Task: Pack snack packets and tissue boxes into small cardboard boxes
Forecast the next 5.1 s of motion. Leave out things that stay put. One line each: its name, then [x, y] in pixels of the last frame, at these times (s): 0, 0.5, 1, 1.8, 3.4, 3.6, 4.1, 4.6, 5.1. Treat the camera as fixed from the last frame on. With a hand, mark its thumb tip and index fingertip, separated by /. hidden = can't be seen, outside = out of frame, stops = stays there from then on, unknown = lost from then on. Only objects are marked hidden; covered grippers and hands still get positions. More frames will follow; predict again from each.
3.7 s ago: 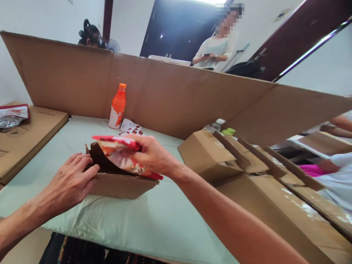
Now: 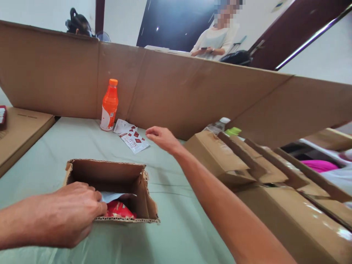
small cardboard box with torn edges: [113, 191] [115, 191] [115, 214] [105, 210] hidden hidden [110, 188] [114, 203] [113, 193]
white snack packet with red squares: [135, 141] [135, 144] [106, 200] [100, 196] [112, 191] [112, 191] [112, 191] [112, 191] hidden
white snack packet with red squares: [124, 127] [124, 127] [124, 127] [124, 127] [135, 140] [146, 155] [148, 160] [142, 171] [116, 186]
left hand: [85, 218]/[93, 228] [88, 217]/[102, 226] [88, 215]/[103, 220] [82, 215]/[87, 223] unknown
right hand: [144, 134]/[146, 136] [136, 138]/[137, 141] [141, 182]/[150, 188] [121, 188]/[113, 189] [138, 158]/[139, 154] [151, 158]/[151, 154] [149, 157]/[151, 161] [155, 175]/[158, 193] [107, 195]/[104, 197]

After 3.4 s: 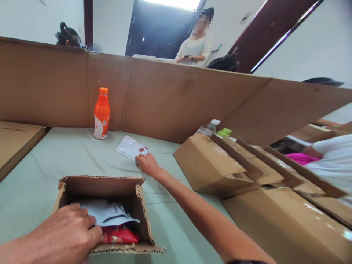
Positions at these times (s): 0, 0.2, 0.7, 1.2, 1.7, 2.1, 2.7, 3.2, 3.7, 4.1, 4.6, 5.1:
small cardboard box with torn edges: hidden hidden [105, 211] [111, 229] [109, 216] [97, 234] [103, 221] [95, 211] [142, 214] [248, 246] [240, 214] [235, 219]
white snack packet with red squares: [131, 148] [143, 163] [145, 169] [138, 202] [108, 218] [92, 227] hidden hidden hidden hidden hidden hidden
right hand: [135, 167]/[136, 162] [148, 166]/[148, 162] [147, 165]/[149, 169] [153, 202]/[159, 223] [103, 217]/[100, 219] [137, 197]/[124, 193] [151, 195]/[140, 174] [123, 250]/[113, 201] outside/[177, 224] outside outside [185, 252]/[182, 227]

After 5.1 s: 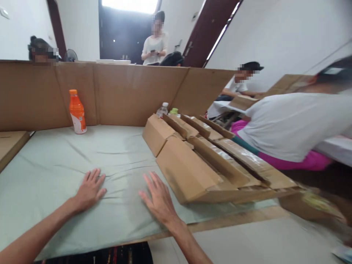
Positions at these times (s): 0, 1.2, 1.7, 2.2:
left hand: [105, 189]/[106, 177] outside outside outside
right hand: [142, 194]/[141, 180] [137, 219]/[136, 204] [139, 226]/[139, 208] [139, 227]/[139, 208]

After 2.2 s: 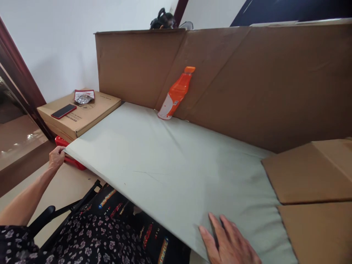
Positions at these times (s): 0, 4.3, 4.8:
small cardboard box with torn edges: [319, 233] [319, 233] outside
right hand: [203, 229]/[208, 216] outside outside

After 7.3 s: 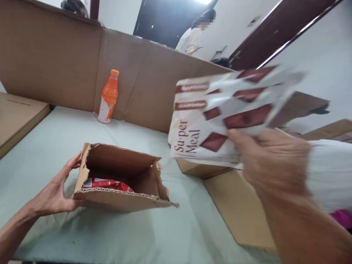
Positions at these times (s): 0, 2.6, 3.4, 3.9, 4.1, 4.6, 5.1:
small cardboard box with torn edges: [124, 180] [104, 171] [13, 94] [27, 95] [33, 95] [53, 96] [53, 96]
small cardboard box with printed flap: [201, 169] [201, 169] [201, 169] [201, 169] [201, 169] [222, 151] [185, 229]
bunch of white Super Meal packets: [228, 117] [125, 120] stops
left hand: [85, 197]/[81, 152] [80, 198]/[72, 155] [20, 115]/outside unknown

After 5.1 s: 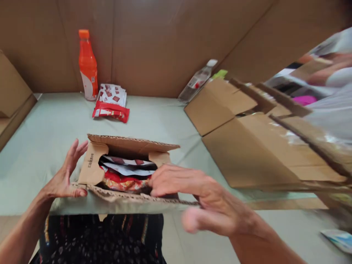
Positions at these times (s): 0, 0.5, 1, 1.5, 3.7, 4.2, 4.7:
small cardboard box with printed flap: [128, 170] [137, 171] [131, 175] [124, 166] [6, 88] stops
taped brown cardboard box: [261, 150] [261, 150] [261, 150] [261, 150] [261, 150] [261, 150] [233, 147]
bunch of red and white snack packets: [127, 173] [127, 173] [118, 171] [119, 121] [104, 97] stops
left hand: [83, 193]/[76, 142] [95, 197]/[87, 152] [97, 191]/[84, 152] [85, 176]/[73, 137] unknown
right hand: [176, 213]/[150, 204] [128, 167]/[117, 158] [132, 172]/[127, 176] [140, 118]/[146, 113] [123, 136]/[119, 135] [196, 130]/[197, 114] [242, 126]/[239, 129]

